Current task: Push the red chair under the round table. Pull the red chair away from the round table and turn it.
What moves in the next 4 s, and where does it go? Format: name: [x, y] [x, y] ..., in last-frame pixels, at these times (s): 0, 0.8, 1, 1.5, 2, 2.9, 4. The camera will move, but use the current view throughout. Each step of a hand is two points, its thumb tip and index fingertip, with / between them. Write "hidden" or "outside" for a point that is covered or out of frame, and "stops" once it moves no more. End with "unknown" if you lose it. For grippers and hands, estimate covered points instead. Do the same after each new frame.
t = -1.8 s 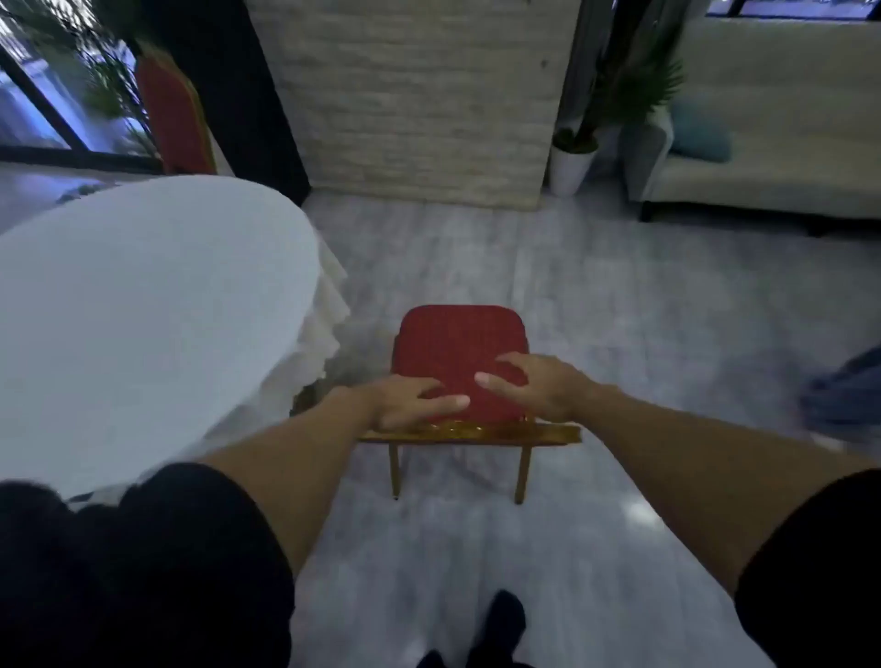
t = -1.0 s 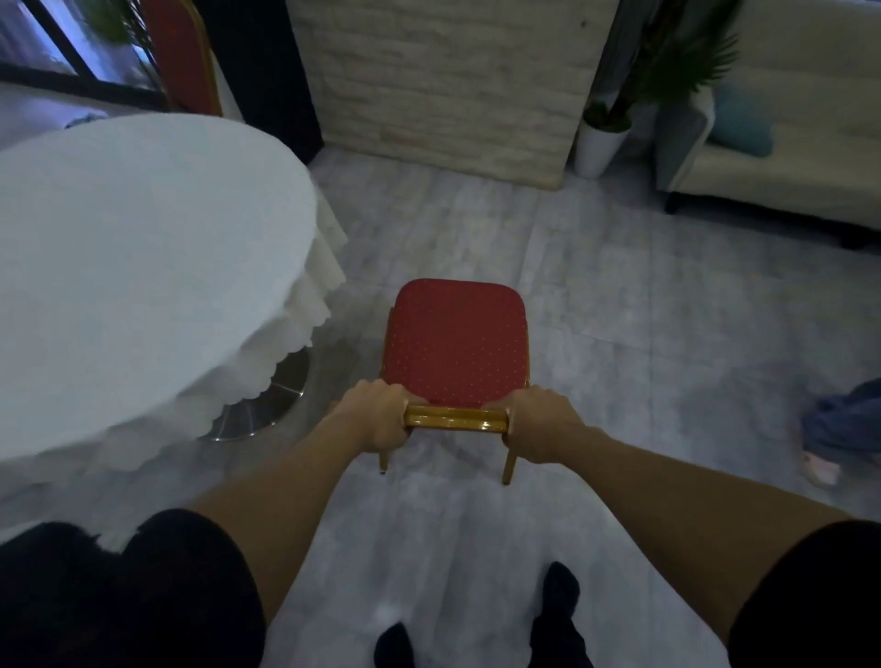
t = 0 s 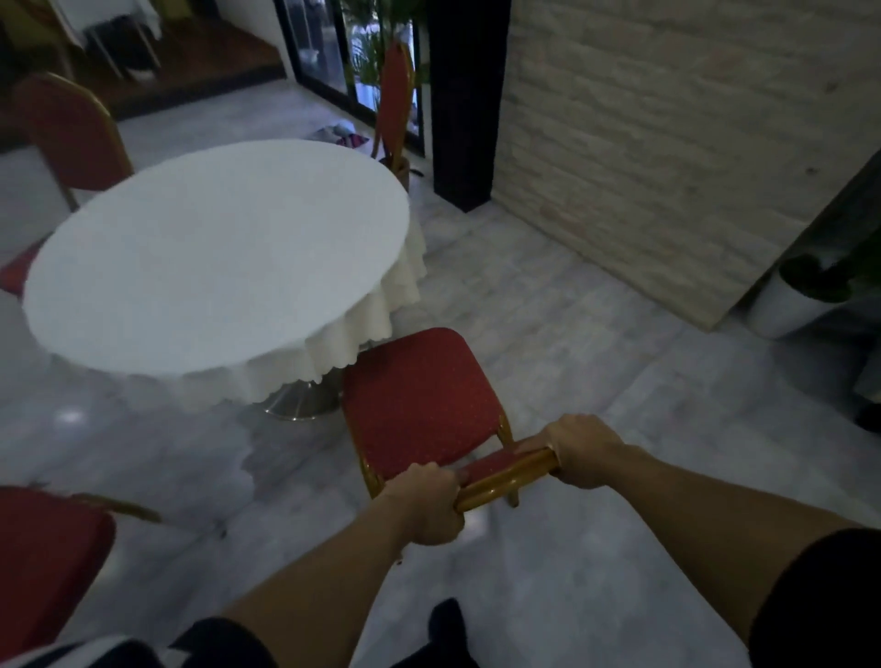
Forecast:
red chair with gold frame: [429, 420] [394, 378] [385, 377] [411, 375] stops
red chair with gold frame and white legs: [394, 110] [394, 110] [394, 110] [394, 110] [394, 110] [394, 110] [375, 81]
left hand: [451, 512]/[452, 506] [433, 375]/[443, 361] [419, 368]/[435, 352] [470, 246]/[425, 271] [484, 98]/[461, 98] [454, 19]/[439, 29] [418, 40]/[398, 55]
right hand: [545, 458]/[531, 462] [492, 313]/[471, 329] [479, 304]/[461, 321] [482, 251]/[461, 241] [505, 93]/[500, 93] [472, 25]/[468, 25] [413, 49]/[386, 35]

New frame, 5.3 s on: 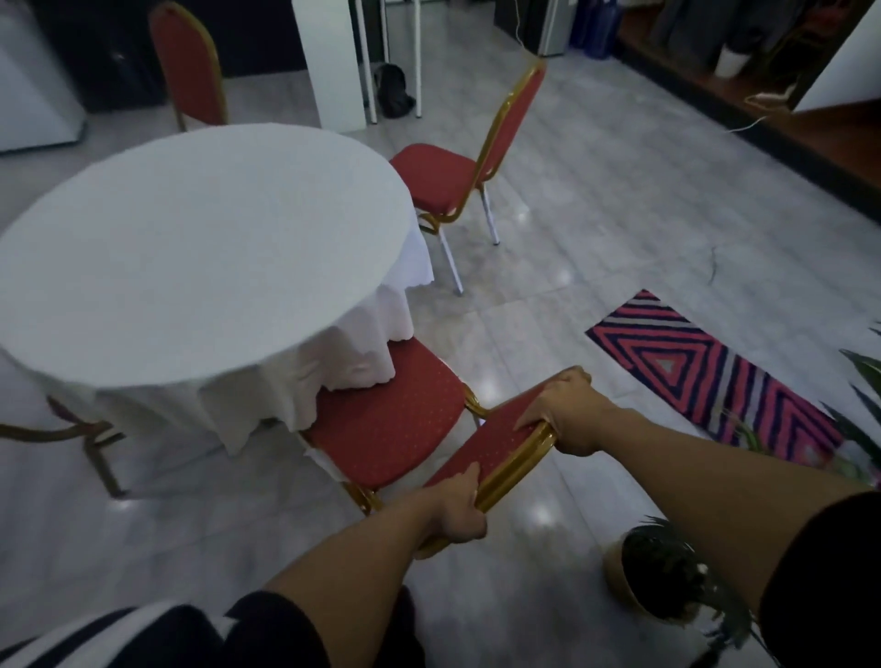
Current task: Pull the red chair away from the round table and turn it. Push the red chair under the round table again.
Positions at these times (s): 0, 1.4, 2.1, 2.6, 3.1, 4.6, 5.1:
red chair with gold frame and white legs: [420, 427] [429, 374] stops
red chair with gold frame and white legs: [461, 172] [461, 172] [461, 172] [461, 172] [466, 134] [398, 205] [377, 214]
left hand: [483, 527]/[470, 456] [503, 211]/[477, 227] [563, 80]/[534, 93] [567, 58]/[546, 65] [534, 91]/[511, 89] [477, 85]/[463, 94] [434, 67]/[423, 79]
right hand: [554, 424]/[515, 428] [520, 228]/[515, 214] [577, 74]/[581, 61] [586, 58]/[580, 34] [550, 77]/[521, 56] [448, 69]/[448, 83] [396, 58]/[402, 75]

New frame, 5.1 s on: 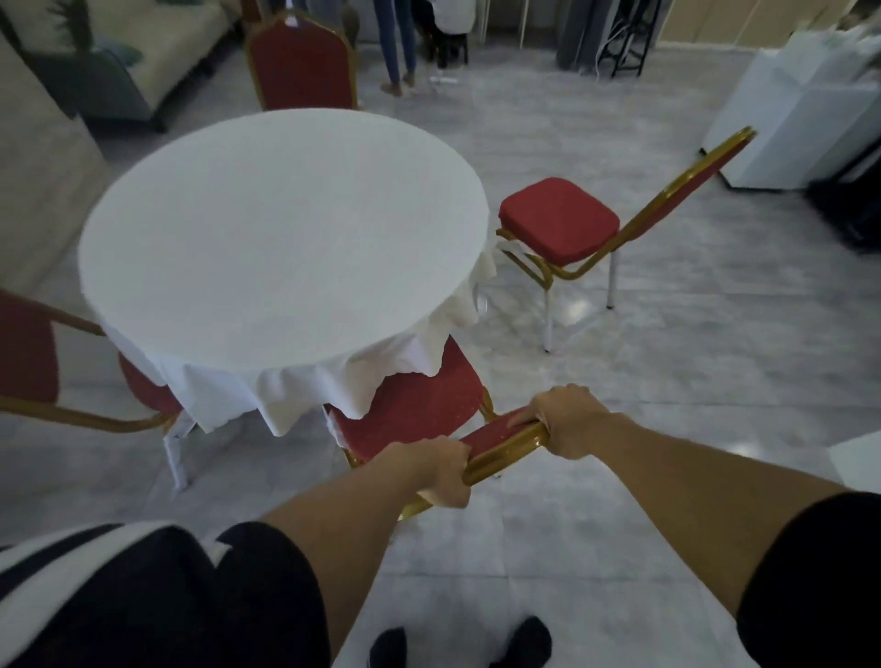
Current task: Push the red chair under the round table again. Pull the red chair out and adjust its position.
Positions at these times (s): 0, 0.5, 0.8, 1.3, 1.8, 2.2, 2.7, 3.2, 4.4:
red chair with gold frame and white legs: [424, 420] [432, 415] [450, 401] stops
red chair with gold frame and white legs: [585, 220] [585, 220] [585, 220] [585, 220] [585, 220] [585, 220] [606, 200] [582, 206] [498, 211]
left hand: [462, 492]/[462, 468] [564, 465]/[498, 422] [602, 303]/[557, 289] [706, 189]/[656, 177] [785, 147]/[726, 136] [764, 136]/[698, 129] [704, 171]/[694, 165] [709, 160]/[702, 161] [598, 128]/[569, 133]
right hand: [550, 423]/[505, 429] [578, 436]/[538, 391] [613, 303]/[596, 259] [721, 196]/[723, 150] [798, 149]/[787, 106] [763, 144]/[741, 102] [731, 147]/[709, 158] [704, 120]/[698, 138] [562, 90]/[564, 104]

